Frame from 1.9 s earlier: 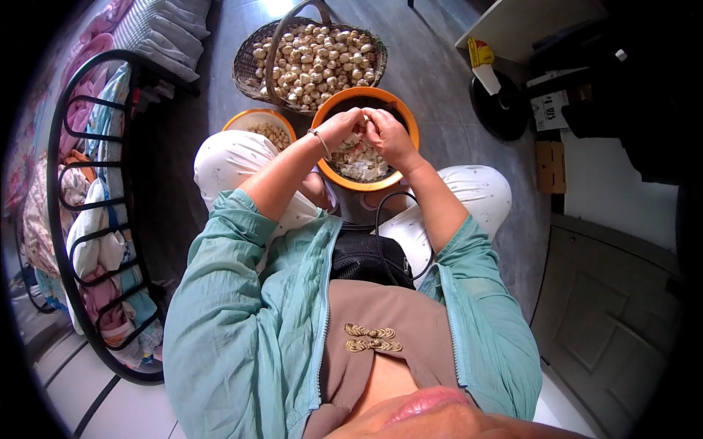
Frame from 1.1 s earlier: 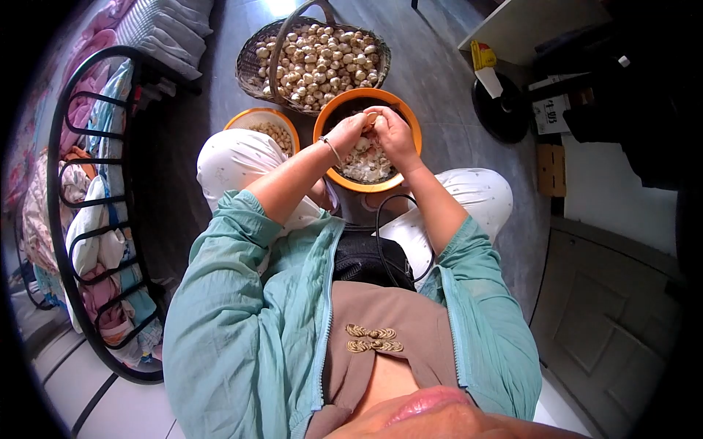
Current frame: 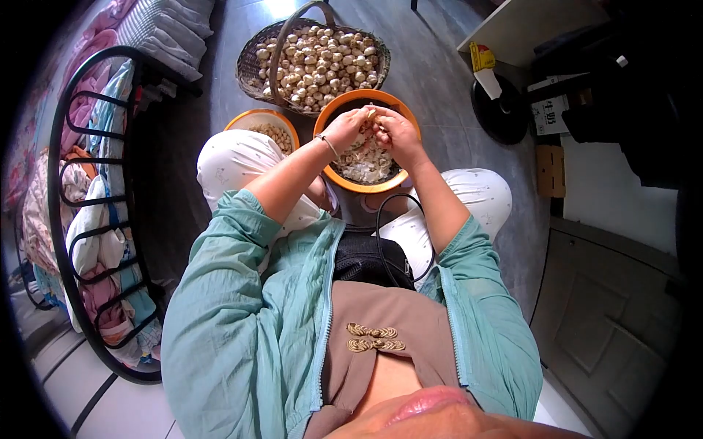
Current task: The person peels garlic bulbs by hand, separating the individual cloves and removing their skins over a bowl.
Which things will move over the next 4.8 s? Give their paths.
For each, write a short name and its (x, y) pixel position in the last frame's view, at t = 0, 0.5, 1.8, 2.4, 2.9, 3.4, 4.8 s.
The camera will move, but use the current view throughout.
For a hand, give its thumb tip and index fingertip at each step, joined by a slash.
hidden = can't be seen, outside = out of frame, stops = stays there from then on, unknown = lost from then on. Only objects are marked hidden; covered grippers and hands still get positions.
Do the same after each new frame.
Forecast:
handful of garlic cloves: (372, 116) (384, 123) (366, 121) (379, 126) (373, 129) (246, 110) hidden
left hand: (368, 106)/(377, 118) (367, 108)/(366, 121) (358, 137)/(369, 112) (365, 118)/(374, 115) (378, 129)/(380, 134) (392, 130)/(394, 109) (368, 109)/(367, 115)
right hand: (380, 114)/(369, 106) (390, 108)/(380, 110) (368, 125)/(367, 123) (387, 111)/(382, 118) (378, 96)/(372, 105) (240, 75)/(239, 93) (380, 121)/(376, 98)

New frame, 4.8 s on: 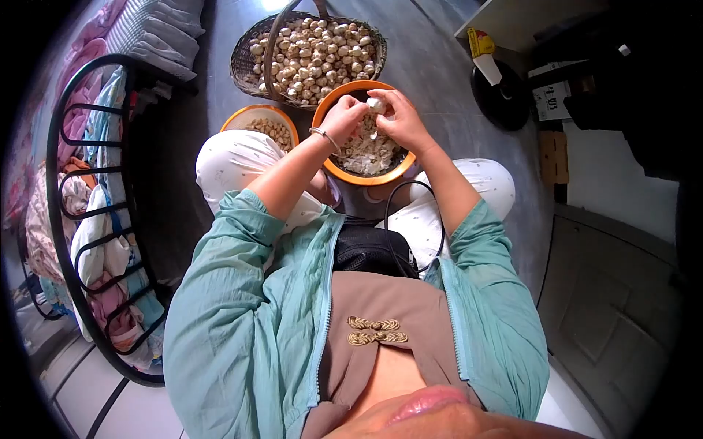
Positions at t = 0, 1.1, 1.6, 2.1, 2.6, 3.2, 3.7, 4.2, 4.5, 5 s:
left hand: (366, 101)/(365, 108) (361, 110)/(359, 116) (364, 93)/(365, 118) (369, 101)/(372, 112) (355, 97)/(363, 113) (372, 103)/(379, 126) (359, 100)/(365, 112) stops
right hand: (378, 114)/(373, 90) (377, 113)/(373, 89) (375, 111)/(374, 90) (369, 120)/(363, 99) (366, 120)/(363, 97) (364, 119)/(363, 99) (367, 118)/(366, 97) (365, 120)/(369, 101) (361, 123)/(366, 106) (365, 118)/(367, 97)

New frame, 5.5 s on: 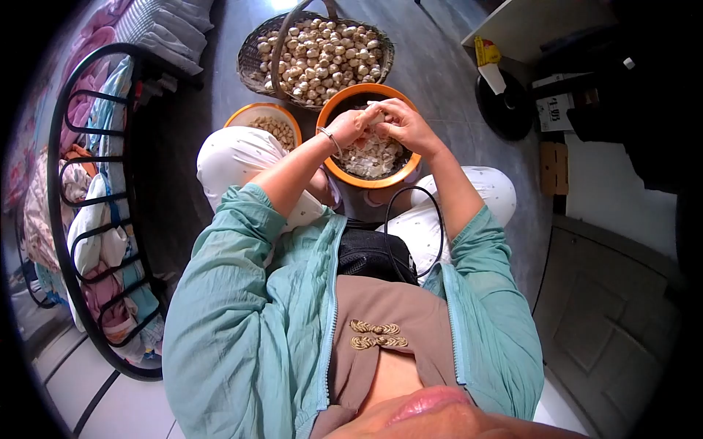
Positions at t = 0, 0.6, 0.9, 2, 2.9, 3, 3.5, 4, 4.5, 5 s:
left hand: (377, 104)/(376, 126) (367, 108)/(366, 118) (380, 115)/(372, 126) (378, 110)/(373, 123) (381, 112)/(372, 117) (377, 104)/(374, 120) (366, 100)/(367, 111) (380, 110)/(376, 122) (364, 97)/(372, 114) (373, 100)/(375, 112)

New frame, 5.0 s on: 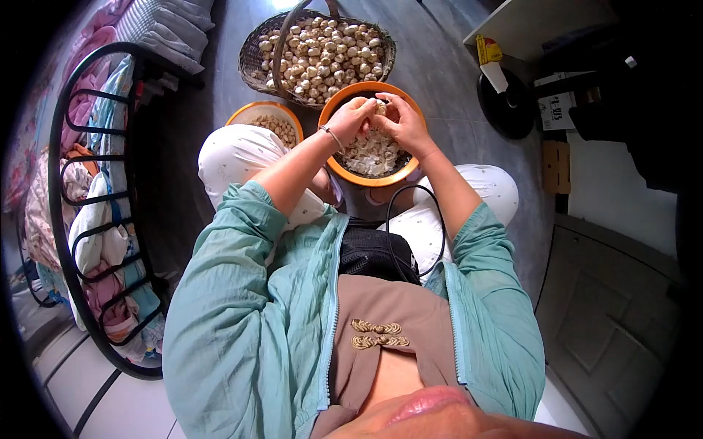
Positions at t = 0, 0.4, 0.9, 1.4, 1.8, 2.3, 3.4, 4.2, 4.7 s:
white garlic bulb: (379, 108) (379, 105) (380, 110) (387, 117) (386, 117) (390, 118) (395, 123) (388, 123) (384, 122)
left hand: (375, 98)/(377, 110) (368, 97)/(379, 101) (379, 108)/(376, 92) (380, 104)/(379, 120) (381, 111)/(377, 125) (382, 109)/(379, 120) (372, 106)/(376, 113) (382, 116)/(382, 123) (371, 107)/(373, 120)
right hand: (375, 116)/(379, 98) (384, 107)/(378, 94) (383, 105)/(379, 104) (385, 106)/(386, 108) (385, 105)/(384, 115) (385, 104)/(379, 115) (392, 97)/(387, 113) (382, 108)/(381, 116) (377, 116)/(373, 112)

